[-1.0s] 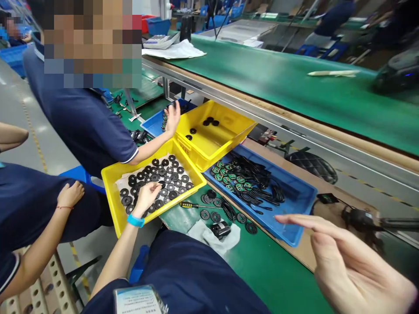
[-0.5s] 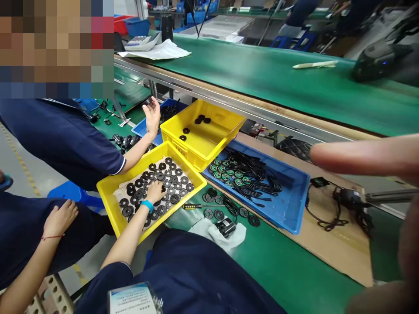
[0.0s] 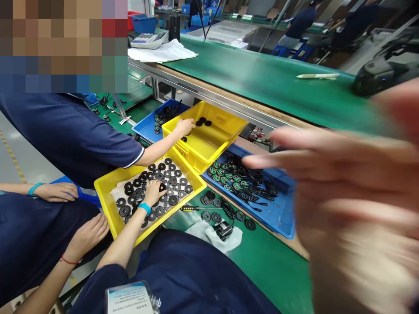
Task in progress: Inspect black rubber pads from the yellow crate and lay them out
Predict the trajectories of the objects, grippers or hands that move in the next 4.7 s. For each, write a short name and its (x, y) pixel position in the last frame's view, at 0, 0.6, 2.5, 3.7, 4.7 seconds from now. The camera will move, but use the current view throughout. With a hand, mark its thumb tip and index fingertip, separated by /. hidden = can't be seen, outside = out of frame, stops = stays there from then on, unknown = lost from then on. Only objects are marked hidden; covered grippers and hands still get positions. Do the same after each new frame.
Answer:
black round rubber pad: (162, 187) (198, 210) (201, 216) (198, 223) (194, 224)
black round rubber pad: hidden hidden (155, 198) (153, 190) hidden
left hand: (166, 190)/(162, 183) (203, 220)/(195, 195) (156, 197)/(154, 191) (148, 183)/(158, 183) unknown

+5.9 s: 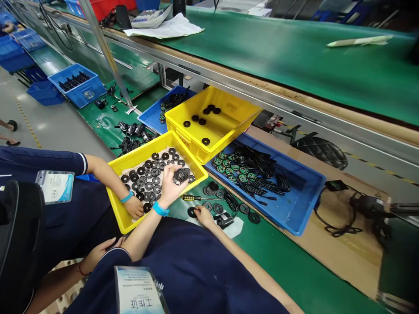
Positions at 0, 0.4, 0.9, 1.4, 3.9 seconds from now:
black round rubber pad: (192, 212) (195, 214) (212, 212) (258, 232) (270, 255)
black round rubber pad: (181, 174) (184, 186) (195, 197) (236, 219) (255, 252)
left hand: (187, 179)/(182, 167) (194, 192)/(184, 178) (205, 209)/(194, 188) (239, 235)/(235, 210) unknown
right hand: (195, 210)/(194, 210) (197, 210)/(196, 213) (218, 211)/(212, 207) (265, 230)/(246, 221) (269, 261)/(269, 259)

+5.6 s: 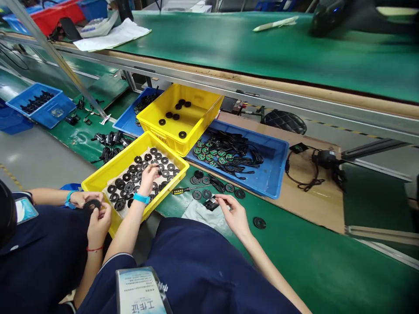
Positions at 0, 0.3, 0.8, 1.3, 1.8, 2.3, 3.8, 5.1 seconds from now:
black round rubber pad: (156, 170) (191, 183) (209, 190) (207, 190) (201, 193) (187, 188) (155, 186) (178, 129)
left hand: (158, 168)/(159, 166) (184, 179)/(194, 175) (200, 183)/(214, 186) (197, 188)/(209, 188) (194, 188)/(206, 190) (179, 182)/(190, 182) (143, 186)/(150, 184) (115, 223)/(122, 219)
right hand: (217, 199)/(214, 197) (197, 196)/(203, 177) (206, 200)/(213, 183) (207, 198)/(208, 183) (196, 201)/(207, 190) (190, 188)/(191, 182) (151, 183)/(156, 182) (176, 133)/(180, 127)

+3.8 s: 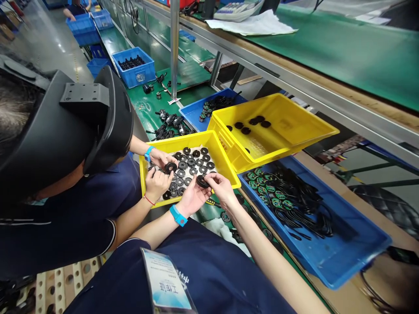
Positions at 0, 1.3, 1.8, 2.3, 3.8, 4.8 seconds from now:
black round rubber pad: (203, 181) (250, 140) (238, 139) (242, 139) stops
black round rubber pad: hidden hidden hidden (236, 163) (295, 228) (278, 228)
left hand: (189, 174)/(198, 176) (147, 187)/(151, 187) unknown
right hand: (205, 177)/(206, 178) (248, 143)/(254, 139) (239, 142)/(241, 139) (253, 180)/(250, 174) (265, 232)/(295, 220) (262, 235)/(278, 217)

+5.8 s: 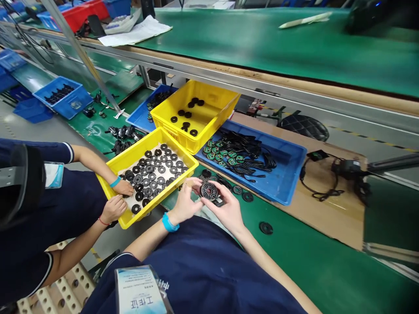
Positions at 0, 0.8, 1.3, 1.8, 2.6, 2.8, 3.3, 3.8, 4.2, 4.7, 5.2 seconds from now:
black round rubber pad: (209, 191) (258, 208) (252, 208) (257, 213) stops
black round rubber pad: hidden (161, 168) (159, 166) (185, 171) (198, 185) (199, 188) (200, 193) (196, 191) (195, 192) (198, 195) (190, 179)
left hand: (202, 198)/(199, 185) (163, 171)/(158, 168) (154, 162)/(155, 165) (176, 177)/(179, 165) (196, 192)/(188, 180) (195, 192)/(188, 183) (194, 197)/(189, 187) (198, 199)/(186, 179) (201, 197)/(189, 175) (199, 198)/(194, 182) (193, 183)/(189, 176)
right hand: (201, 198)/(207, 182) (252, 208)/(261, 206) (251, 211)/(259, 208) (223, 188)/(225, 179) (196, 192)/(194, 181) (199, 195)/(195, 182) (200, 202)/(197, 184) (202, 201)/(199, 186) (202, 194)/(197, 185) (202, 195)/(197, 184) (214, 201)/(210, 198)

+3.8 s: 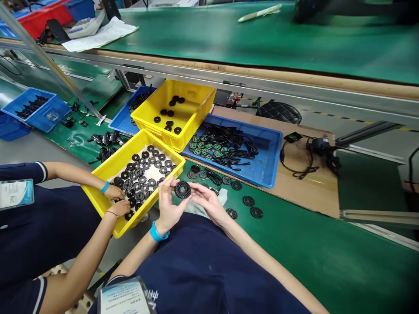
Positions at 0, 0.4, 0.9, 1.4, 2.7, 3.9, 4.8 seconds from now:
black round rubber pad: (183, 189) (182, 190) (186, 193) (179, 178) (176, 150) (235, 202) (233, 199)
left hand: (188, 197)/(173, 178) (191, 194)/(175, 174) (189, 195)/(181, 180) (183, 181)/(180, 175) (183, 158)/(178, 149) unknown
right hand: (191, 198)/(187, 184) (191, 191)/(185, 182) (190, 192)/(185, 182) (206, 196)/(202, 193) (207, 190)/(202, 191) (238, 204)/(241, 202) (202, 188)/(201, 181)

